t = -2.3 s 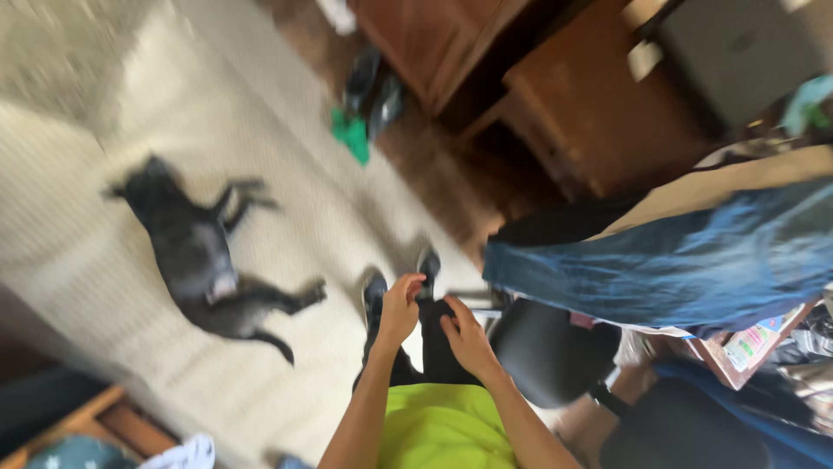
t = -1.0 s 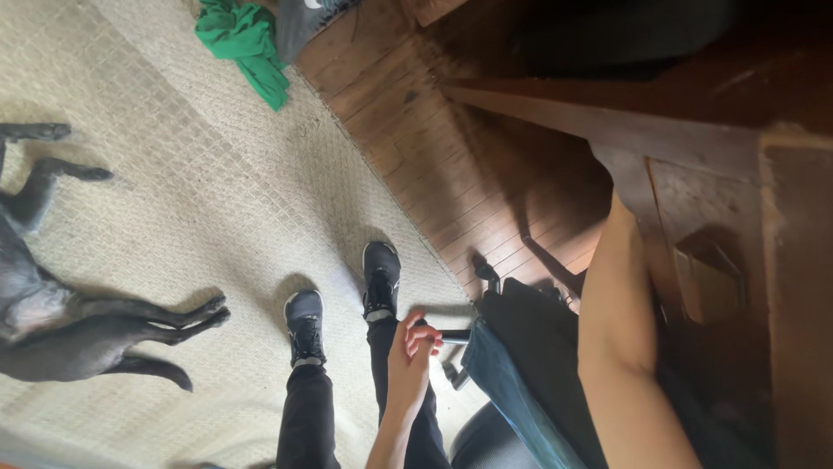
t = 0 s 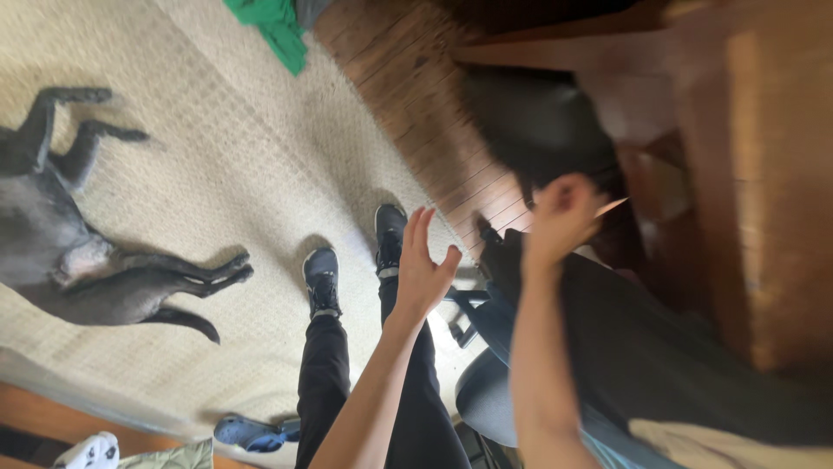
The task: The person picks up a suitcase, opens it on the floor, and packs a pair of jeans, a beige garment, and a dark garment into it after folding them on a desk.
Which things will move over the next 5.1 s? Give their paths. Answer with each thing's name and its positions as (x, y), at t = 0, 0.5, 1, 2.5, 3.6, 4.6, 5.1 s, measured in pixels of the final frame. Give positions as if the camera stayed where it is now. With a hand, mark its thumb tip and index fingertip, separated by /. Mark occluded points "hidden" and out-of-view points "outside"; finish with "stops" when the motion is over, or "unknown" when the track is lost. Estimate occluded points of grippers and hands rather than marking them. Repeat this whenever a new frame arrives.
black suitcase with gray lining: (536, 128) (482, 262) (482, 292) outside outside outside outside
left hand: (453, 250)/(430, 210) (417, 335)/(395, 298) (357, 411)/(351, 393) outside outside outside outside
right hand: (558, 181)/(560, 181) (477, 322)/(498, 286) (472, 299)/(501, 286) outside outside outside outside

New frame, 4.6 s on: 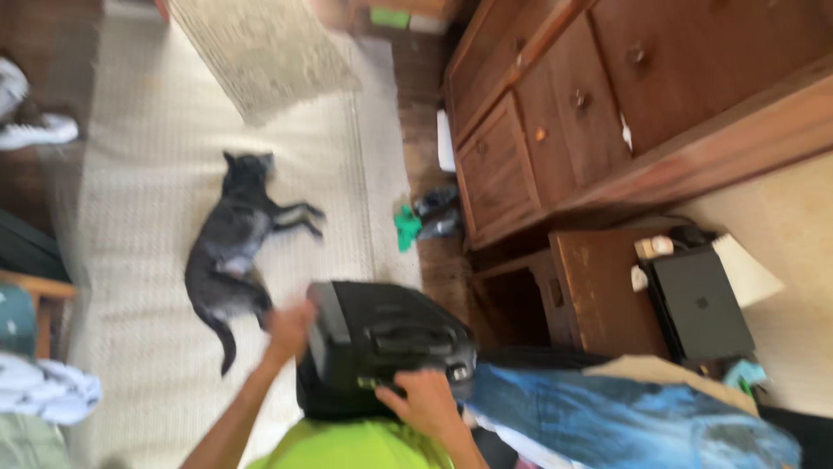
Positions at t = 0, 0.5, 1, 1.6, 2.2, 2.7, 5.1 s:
black suitcase with gray lining: (384, 349) (372, 367) (397, 388) outside outside outside hidden
black office chair: (484, 460) (484, 460) (484, 460) (484, 460) outside outside (305, 222)
left hand: (310, 307)/(313, 293) (446, 401)/(430, 401) (386, 415)/(384, 405) outside outside outside unknown
right hand: (379, 390)/(402, 392) (369, 434)/(371, 416) (375, 461)/(379, 450) outside outside outside outside

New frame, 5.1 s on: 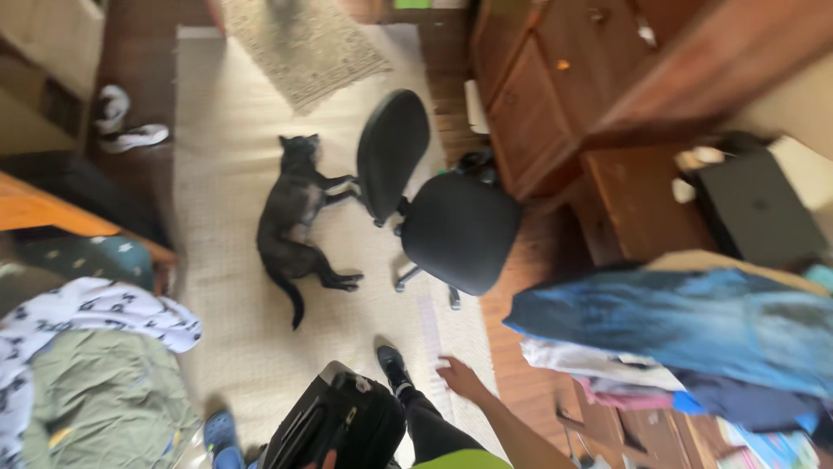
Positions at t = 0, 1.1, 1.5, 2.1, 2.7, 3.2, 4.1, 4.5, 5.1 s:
black suitcase with gray lining: hidden (509, 216) (487, 201) (469, 173) (469, 173) (471, 186) (449, 191) (473, 155) (453, 221)
right hand: (431, 362)/(431, 348) (548, 299)/(557, 266) (536, 290)/(541, 264) (543, 237)/(538, 232) (555, 195)/(549, 193) (520, 187)/(513, 184) (497, 178)/(482, 192) (523, 115)/(513, 118) (443, 187)/(462, 179)

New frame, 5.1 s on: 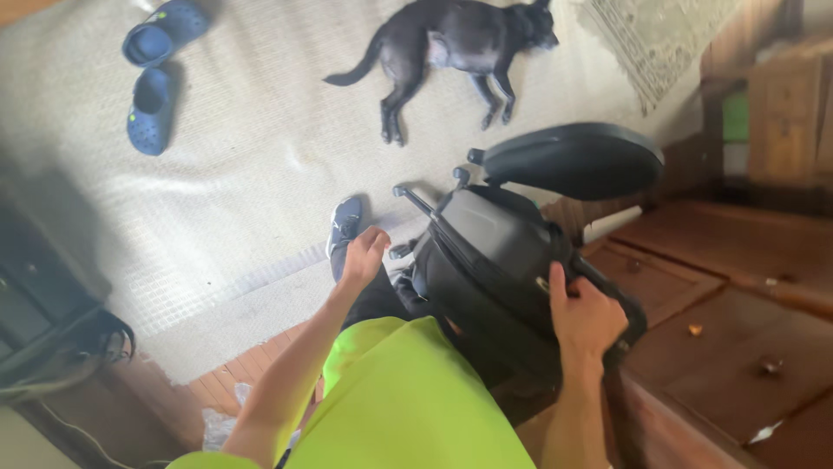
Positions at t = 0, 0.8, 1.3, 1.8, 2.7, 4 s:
black suitcase with gray lining: (514, 293) (513, 326) (545, 320) (558, 293) (532, 220) (587, 323)
left hand: (382, 238)/(386, 243) (403, 231)/(407, 228) (465, 253)/(457, 245) (474, 242)/(460, 231) (449, 212)/(445, 220) (464, 256)/(469, 254)
right hand: (557, 266)/(571, 289) (662, 337)/(635, 339) (646, 320)/(634, 313) (499, 262)/(524, 230) (527, 247)/(547, 245) (714, 377)/(686, 394)

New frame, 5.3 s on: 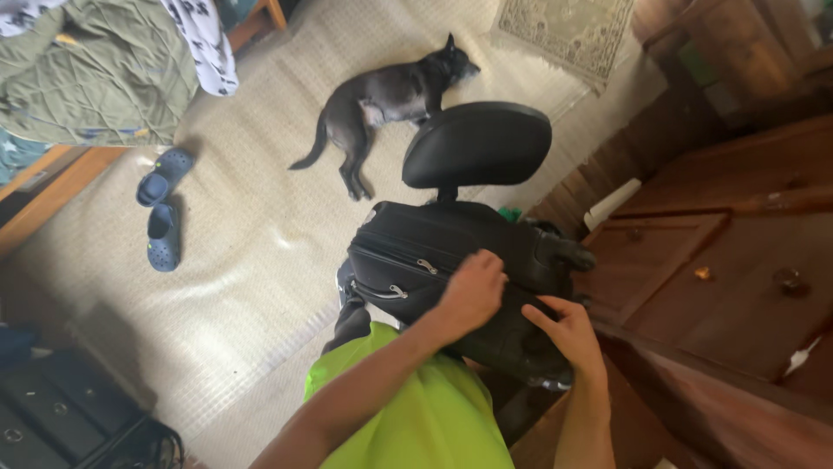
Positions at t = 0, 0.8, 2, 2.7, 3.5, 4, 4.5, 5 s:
black suitcase with gray lining: (462, 287) (480, 284) (477, 273) (484, 269) (439, 309) (393, 287) (395, 287) (404, 271)
left hand: (500, 276)/(495, 274) (389, 249)/(385, 252) (390, 254)/(382, 262) (430, 196)/(425, 172) (359, 272)/(366, 244) (316, 252)/(315, 229) (333, 239)/(328, 220) (303, 204)/(298, 195)
right hand: (528, 311)/(527, 303) (474, 326)/(504, 314) (481, 382)/(500, 369) (494, 368)/(493, 354) (462, 334)/(521, 360) (440, 310)/(504, 322) (431, 315)/(493, 327) (481, 318)/(534, 307)

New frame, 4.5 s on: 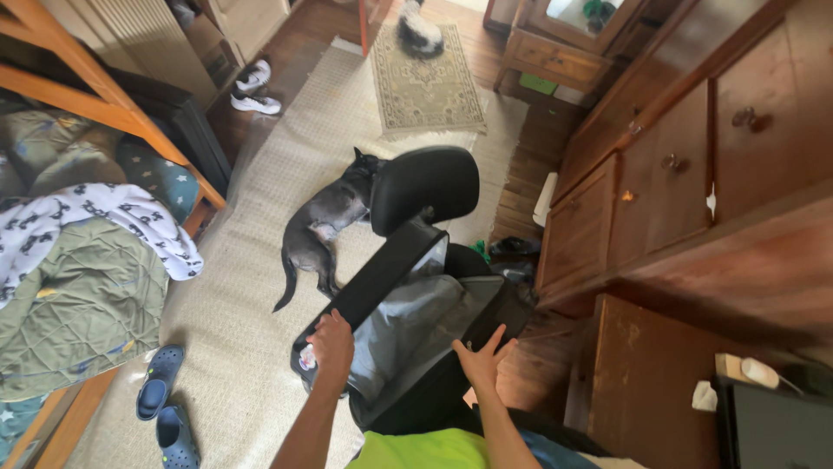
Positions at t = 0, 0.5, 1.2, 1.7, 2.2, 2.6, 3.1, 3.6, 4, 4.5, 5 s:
black suitcase with gray lining: (410, 332) (407, 312) (445, 275) (444, 309) (445, 289) (448, 250) (467, 256) (507, 302) stops
left hand: (341, 328)/(329, 315) (303, 311)/(295, 306) (336, 353)/(328, 353) (426, 306)/(398, 296) (458, 301)/(443, 300) (458, 277)/(450, 252) (428, 347)/(424, 336) (485, 424)/(486, 410) outside outside outside
right hand: (454, 343)/(508, 324) (494, 321)/(527, 287) (547, 253)/(548, 234) (544, 261)/(558, 244) (562, 274)/(568, 264) (522, 270)/(527, 265) (488, 347)/(498, 338) outside outside outside outside

